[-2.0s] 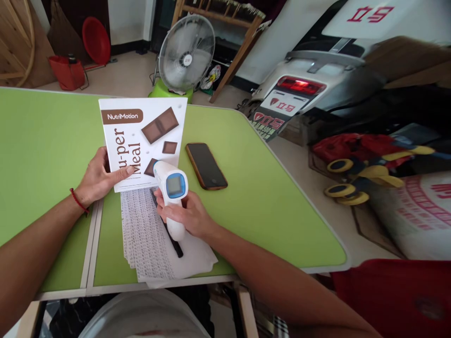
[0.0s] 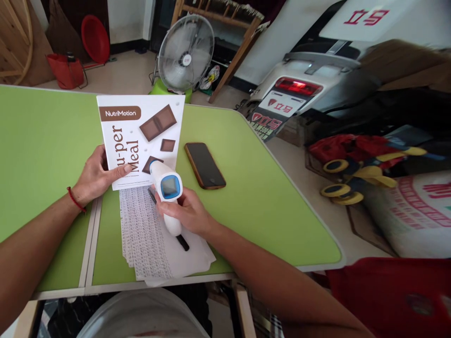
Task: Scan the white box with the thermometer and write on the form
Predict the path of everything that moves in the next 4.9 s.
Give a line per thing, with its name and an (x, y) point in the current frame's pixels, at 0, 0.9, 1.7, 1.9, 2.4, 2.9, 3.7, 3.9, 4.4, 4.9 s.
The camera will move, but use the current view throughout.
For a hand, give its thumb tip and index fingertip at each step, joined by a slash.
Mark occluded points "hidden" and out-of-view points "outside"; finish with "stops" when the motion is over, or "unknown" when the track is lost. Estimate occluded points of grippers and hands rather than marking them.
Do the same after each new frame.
white NutriMotion box: (139, 139) (131, 127) (135, 124) stops
white and blue infrared thermometer: (168, 193) (173, 184) (178, 186) stops
black pen: (169, 220) (169, 220) (190, 215) (181, 208) (179, 178) (171, 187) stops
left hand: (136, 167)/(122, 152) (127, 162)/(102, 129) (133, 178)/(110, 181) (127, 193)/(118, 190) (127, 187)/(121, 184) (128, 188)/(122, 186) stops
right hand: (153, 205)/(157, 198) (169, 189)/(169, 176) (164, 205)/(157, 200) (158, 197)/(145, 196) (143, 188)/(145, 188) (142, 192)/(145, 193) (141, 189)/(143, 191) stops

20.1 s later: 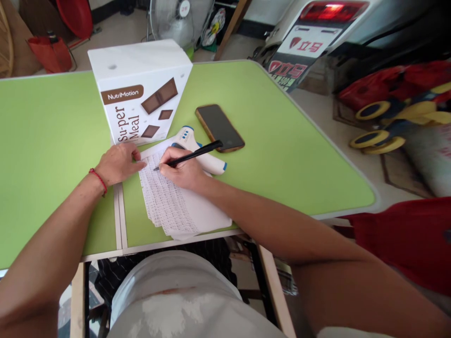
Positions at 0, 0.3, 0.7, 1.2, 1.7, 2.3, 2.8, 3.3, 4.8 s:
white NutriMotion box: (140, 89) (140, 89) (140, 89) (132, 100) (136, 100) (154, 123) (155, 123) (156, 121) (160, 116)
white and blue infrared thermometer: (196, 149) (196, 149) (196, 149) (190, 142) (230, 108) (200, 136) (201, 138) (199, 139) (194, 143)
black pen: (187, 156) (189, 155) (181, 181) (184, 197) stops
left hand: (142, 164)/(136, 164) (142, 164)/(136, 164) (142, 147)/(137, 148) (138, 130)/(108, 103) (141, 128)/(120, 113) (150, 146)/(131, 127) (146, 157)/(132, 131) (146, 162)/(139, 131) (147, 161)/(140, 129)
right hand: (160, 167)/(165, 168) (161, 167)/(165, 168) (166, 166)/(162, 172) (181, 159)/(192, 150) (186, 141)/(188, 131) (166, 158)/(169, 154) (164, 158)/(170, 162) (162, 161)/(170, 164) (161, 161)/(170, 164)

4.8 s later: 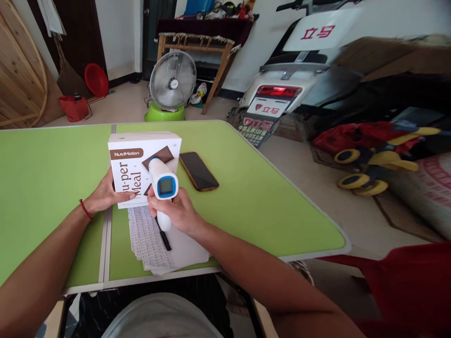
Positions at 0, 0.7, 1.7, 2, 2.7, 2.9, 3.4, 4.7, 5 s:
white NutriMotion box: (143, 169) (144, 169) (145, 168) (133, 157) (134, 151) stops
white and blue infrared thermometer: (163, 190) (164, 189) (165, 188) (172, 177) (172, 182) (174, 186) stops
black pen: (161, 231) (161, 231) (161, 231) (161, 231) (161, 231) (161, 222) (148, 201) (165, 199) (164, 200)
left hand: (137, 197)/(134, 172) (135, 196)/(132, 169) (134, 193)/(129, 172) (127, 180)/(118, 161) unknown
right hand: (143, 200)/(152, 202) (143, 199)/(152, 202) (147, 200)/(153, 195) (159, 188)/(163, 185) (162, 189)/(167, 182) (150, 209)/(152, 202) (147, 193)/(145, 178) (149, 200)/(149, 202) (148, 200)/(148, 203)

